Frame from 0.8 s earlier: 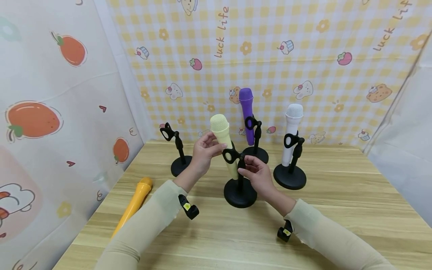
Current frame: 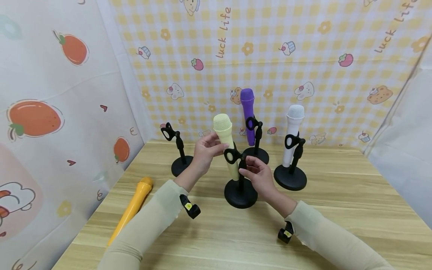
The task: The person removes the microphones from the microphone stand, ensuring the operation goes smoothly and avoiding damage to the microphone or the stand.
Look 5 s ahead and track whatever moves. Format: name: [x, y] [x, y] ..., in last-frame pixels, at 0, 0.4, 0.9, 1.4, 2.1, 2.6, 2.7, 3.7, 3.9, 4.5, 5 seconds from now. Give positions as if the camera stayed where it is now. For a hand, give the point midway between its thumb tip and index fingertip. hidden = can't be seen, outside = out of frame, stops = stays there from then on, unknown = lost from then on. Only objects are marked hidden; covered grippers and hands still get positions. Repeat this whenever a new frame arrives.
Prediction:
pale yellow microphone: [228, 146] [228, 146] [228, 146] [228, 145] [227, 144] [226, 144] [226, 144] [224, 143] [210, 138] [209, 144] [209, 148]
left hand: [224, 139] [224, 138] [223, 138] [222, 136] [220, 135] [219, 135] [219, 135] [216, 134] [204, 129] [201, 133] [200, 133]

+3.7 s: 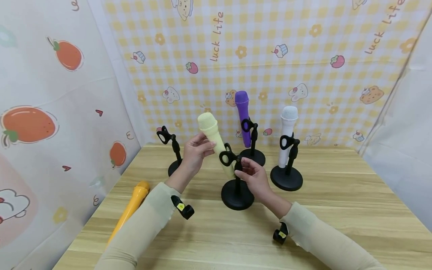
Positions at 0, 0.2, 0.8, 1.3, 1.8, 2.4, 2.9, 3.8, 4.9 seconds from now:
pale yellow microphone: [219, 145] [205, 140] [204, 147] [204, 150] [203, 155] [202, 161] [203, 168] [195, 181] [182, 194]
black microphone stand: [238, 179] [239, 180] [239, 179] [239, 179] [239, 179] [239, 179] [239, 179] [236, 178] [230, 163]
left hand: [211, 136] [199, 132] [196, 135] [195, 136] [194, 137] [195, 140] [196, 146] [189, 158] [178, 170]
right hand: [235, 166] [237, 165] [237, 166] [237, 166] [237, 166] [237, 166] [237, 166] [235, 164] [228, 150]

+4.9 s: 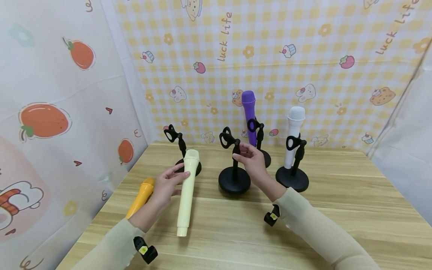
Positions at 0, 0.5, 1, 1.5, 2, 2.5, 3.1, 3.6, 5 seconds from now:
pale yellow microphone: [188, 192] [181, 197] [176, 204] [171, 210] [166, 214] [163, 219] [162, 221] stops
black microphone stand: [236, 163] [231, 157] [227, 151] [225, 148] [223, 145] [224, 142] [220, 141] [219, 143] [216, 146]
left hand: [184, 168] [178, 173] [173, 180] [171, 186] [167, 191] [165, 196] [163, 199] stops
right hand: [233, 149] [229, 143] [224, 137] [222, 134] [220, 131] [220, 130] [217, 130] [216, 132] [213, 134]

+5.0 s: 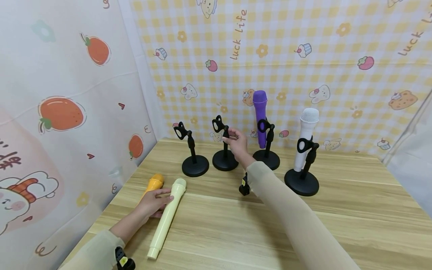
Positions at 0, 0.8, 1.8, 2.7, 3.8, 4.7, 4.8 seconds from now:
left hand: [169, 196] [169, 196] [169, 195] [166, 191] [179, 166] [218, 154] [221, 152]
right hand: [222, 133] [220, 134] [221, 133] [226, 140] [239, 148] [262, 145] [264, 143]

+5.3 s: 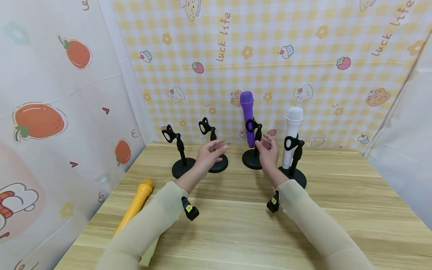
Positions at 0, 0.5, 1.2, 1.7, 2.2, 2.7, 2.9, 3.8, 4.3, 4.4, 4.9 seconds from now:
purple microphone: [249, 119] [249, 119] [249, 119] [249, 119] [249, 119] [249, 119] [250, 119] [247, 119] [245, 121] [244, 121] [243, 125]
black microphone stand: [257, 144] [257, 144] [257, 144] [257, 144] [257, 144] [257, 144] [257, 144] [256, 145] [253, 148] [253, 149] [253, 154]
left hand: [223, 143] [230, 130] [241, 114] [241, 108] [243, 108] [245, 108] [245, 108] [243, 107] [241, 108] [241, 108] [239, 113]
right hand: [259, 138] [260, 134] [259, 130] [259, 129] [257, 129] [257, 130] [257, 129] [255, 130] [253, 133] [252, 133] [252, 138]

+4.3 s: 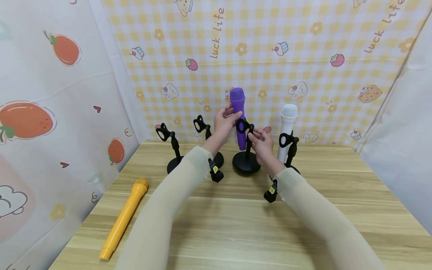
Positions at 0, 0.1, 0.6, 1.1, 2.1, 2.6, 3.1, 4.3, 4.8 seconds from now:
purple microphone: [240, 119] [239, 119] [238, 123] [238, 129] [242, 140] [244, 145] stops
black microphone stand: [248, 146] [248, 147] [248, 152] [249, 159] [252, 173] [254, 177] stops
left hand: [236, 106] [235, 106] [234, 110] [234, 117] [238, 129] [240, 134] stops
right hand: [248, 130] [248, 131] [248, 136] [249, 142] [253, 156] [255, 161] [254, 163] stops

